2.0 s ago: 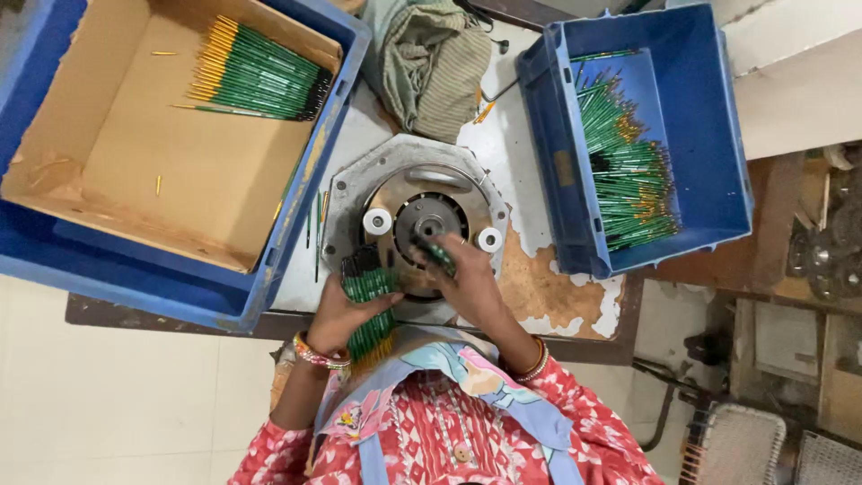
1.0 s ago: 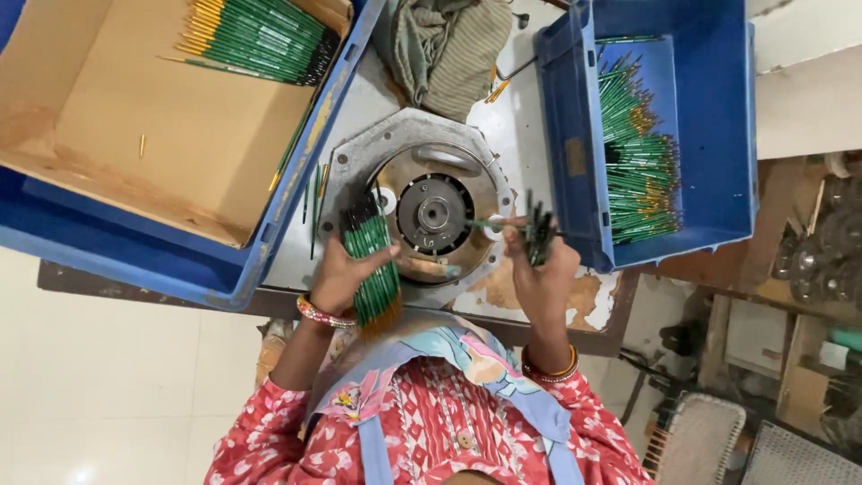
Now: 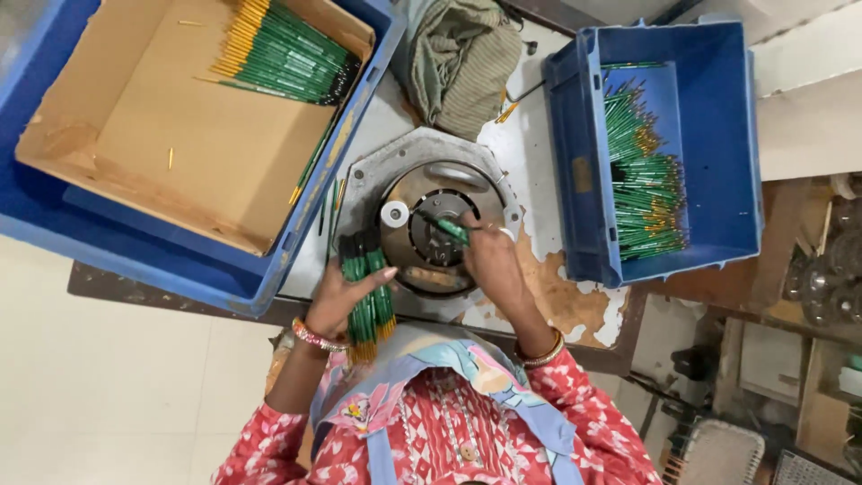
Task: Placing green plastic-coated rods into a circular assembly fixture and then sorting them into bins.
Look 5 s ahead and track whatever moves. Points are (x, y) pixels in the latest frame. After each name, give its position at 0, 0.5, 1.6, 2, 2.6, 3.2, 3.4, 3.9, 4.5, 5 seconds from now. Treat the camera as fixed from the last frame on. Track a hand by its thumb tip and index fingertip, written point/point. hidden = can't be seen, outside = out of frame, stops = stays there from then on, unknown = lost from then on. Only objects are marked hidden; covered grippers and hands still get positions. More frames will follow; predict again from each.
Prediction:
large bundle of green rods with yellow tips: (366, 296) (387, 288) (383, 296) (378, 289) (369, 309) (382, 289) (368, 306) (381, 276) (376, 292) (370, 306)
small bunch of green rods: (448, 228) (428, 281) (442, 226) (457, 245) (442, 230) (447, 227) (442, 232) (496, 234) (439, 262) (443, 233)
left hand: (389, 274)/(383, 265) (410, 303)/(410, 270) (404, 277)/(398, 259) (400, 288)/(398, 268) (382, 290)/(381, 278) (406, 277)/(403, 265) (388, 292)/(382, 284) (411, 273)/(407, 265) (408, 291)/(403, 255) (386, 293)/(384, 277)
right hand: (470, 246)/(467, 221) (424, 295)/(440, 280) (461, 248)/(461, 215) (439, 249)/(448, 235) (456, 247)/(457, 224) (467, 247)/(466, 213) (456, 247)/(455, 223) (472, 241)/(479, 230) (421, 269)/(430, 244) (457, 249)/(458, 220)

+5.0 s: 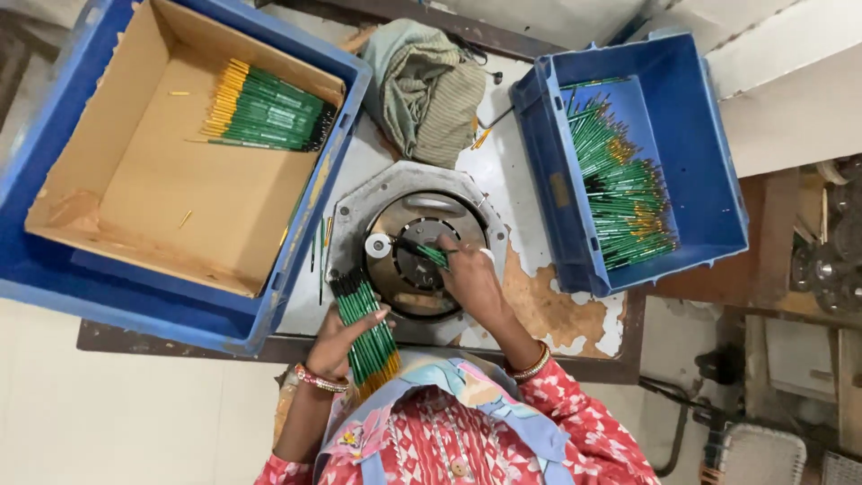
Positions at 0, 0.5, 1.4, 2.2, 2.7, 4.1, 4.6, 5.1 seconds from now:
large bundle of green rods with yellow tips: (365, 331) (375, 310) (374, 309) (374, 317) (366, 332) (375, 316) (374, 318) (363, 324)
small bunch of green rods: (428, 253) (456, 270) (452, 289) (412, 301) (431, 253) (438, 253) (428, 289) (426, 256)
left hand: (379, 317)/(376, 302) (398, 311)/(394, 295) (396, 309)/(394, 295) (398, 320)/(392, 293) (379, 317)/(378, 305) (396, 302)/(395, 296) (402, 315)/(395, 290) (374, 309)/(377, 300)
right hand: (443, 268)/(441, 239) (440, 283)/(443, 266) (438, 305)/(452, 289) (408, 317)/(412, 296) (445, 269)/(443, 240) (457, 270)/(450, 240) (410, 297)/(419, 272) (440, 270)/(439, 245)

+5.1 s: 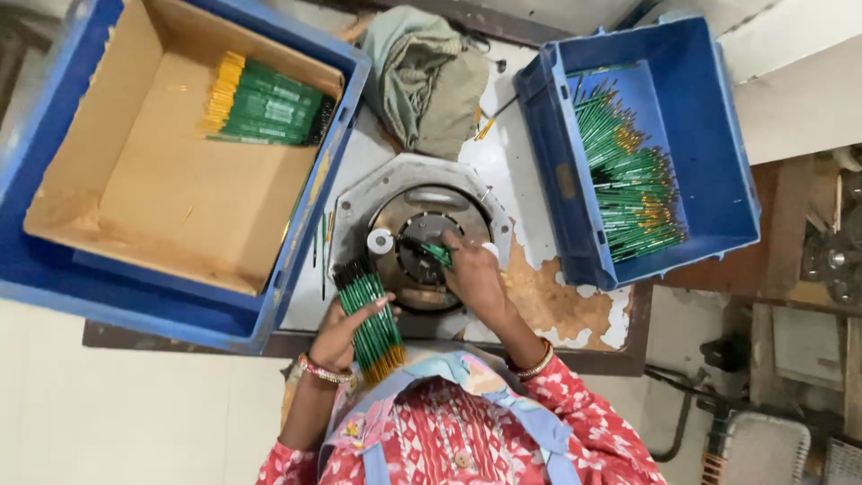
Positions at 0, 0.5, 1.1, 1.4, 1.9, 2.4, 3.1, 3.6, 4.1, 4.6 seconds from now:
large bundle of green rods with yellow tips: (369, 318) (384, 299) (374, 302) (361, 305) (372, 307) (372, 310) (370, 312) (364, 306) (376, 312) (373, 308)
small bunch of green rods: (434, 252) (487, 261) (637, 216) hidden hidden hidden hidden hidden hidden hidden
single green rod: hidden hidden (508, 321) (508, 321) (490, 324) (490, 328) (478, 331) (503, 256) (457, 242) (479, 245)
left hand: (380, 304)/(384, 294) (402, 301)/(398, 285) (389, 296)/(385, 280) (377, 302)/(371, 289) (387, 305)/(382, 293) (388, 304)/(382, 288) (384, 303)/(382, 288) (379, 297)/(375, 281) (391, 304)/(387, 293) (390, 292)/(390, 291)
right hand: (448, 266)/(447, 242) (455, 268)/(455, 267) (638, 228)/(647, 207) (615, 231)/(627, 219) (520, 325)/(522, 314) (508, 336)/(515, 328) (500, 324)/(514, 324) (527, 245)/(520, 249) (439, 239)/(436, 240) (479, 248)/(470, 244)

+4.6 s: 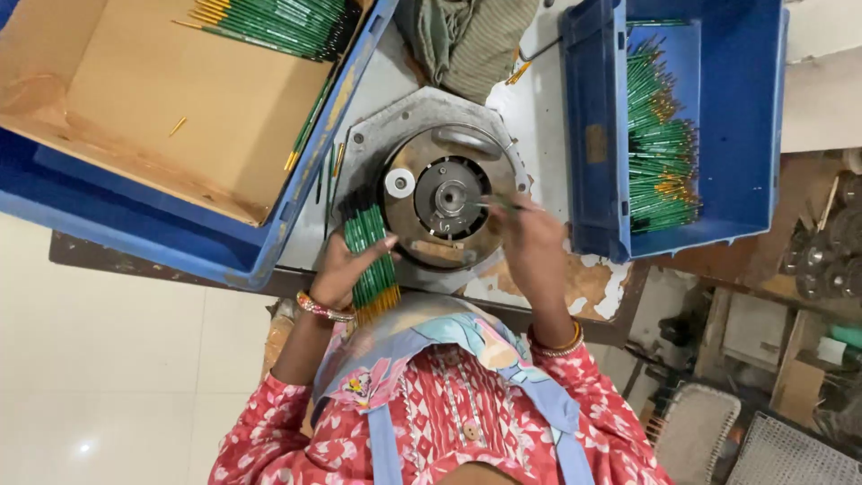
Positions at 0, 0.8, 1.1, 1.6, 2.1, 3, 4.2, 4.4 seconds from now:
large bundle of green rods with yellow tips: (369, 259) (368, 264) (369, 271) (366, 258) (379, 259) (389, 264) (369, 271) (371, 276)
small bunch of green rods: hidden (479, 205) (453, 199) (491, 203) (473, 214) (433, 258) (458, 199) (456, 204)
left hand: (389, 244)/(389, 242) (391, 250)/(389, 247) (387, 256)/(386, 246) (390, 245)/(388, 238) (404, 266)/(399, 249) (416, 284)/(413, 250) (391, 256)/(393, 247) (392, 264)/(389, 249)
right hand: (498, 208)/(488, 202) (489, 219)/(488, 211) (458, 207)/(459, 194) (492, 214)/(484, 200) (460, 211)/(449, 206) (445, 272)/(449, 260) (473, 218)/(474, 193) (467, 218)/(462, 194)

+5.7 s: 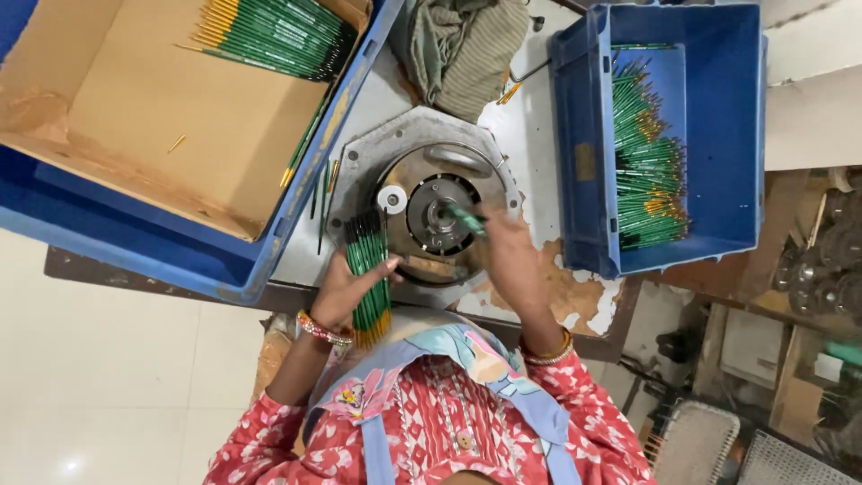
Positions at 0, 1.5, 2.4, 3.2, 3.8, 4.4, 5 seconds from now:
large bundle of green rods with yellow tips: (368, 278) (384, 273) (373, 273) (376, 273) (388, 269) (368, 290) (363, 287)
small bunch of green rods: (465, 218) (484, 249) (502, 227) (507, 232) (429, 270) (448, 218) (443, 219)
left hand: (391, 265)/(391, 257) (409, 276)/(407, 260) (398, 264)/(398, 262) (395, 255)/(396, 251) (413, 291)/(418, 275) (387, 278)/(387, 260) (382, 268)/(383, 259)
right hand: (481, 237)/(475, 210) (473, 260)/(472, 247) (500, 234)/(503, 214) (489, 231)/(495, 219) (424, 284)/(429, 260) (461, 232)/(459, 213) (460, 232)/(462, 201)

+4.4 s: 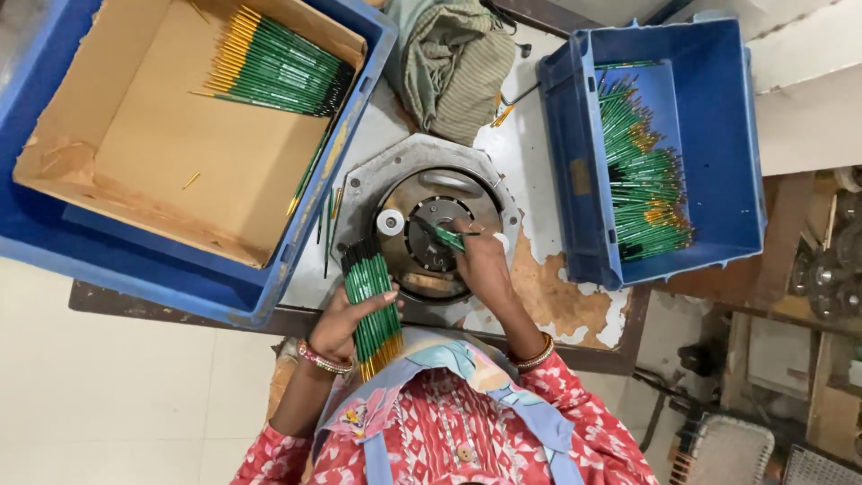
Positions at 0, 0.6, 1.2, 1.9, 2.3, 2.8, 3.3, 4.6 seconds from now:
large bundle of green rods with yellow tips: (372, 310) (367, 307) (375, 294) (387, 297) (371, 305) (380, 296) (376, 301) (372, 293)
small bunch of green rods: (444, 236) (440, 237) (493, 257) (429, 295) (443, 231) (453, 271) (448, 234) (506, 252)
left hand: (389, 297)/(389, 280) (384, 288)/(385, 279) (398, 287)/(399, 276) (414, 311)/(413, 295) (383, 285)/(386, 275) (408, 298)/(411, 288) (392, 288)/(393, 275) (393, 284)/(392, 275)
right hand: (458, 248)/(455, 229) (457, 249)/(457, 218) (473, 265)/(471, 249) (424, 306)/(436, 292) (460, 248)/(462, 227) (442, 287)/(451, 268) (457, 245)/(457, 223) (479, 247)/(482, 234)

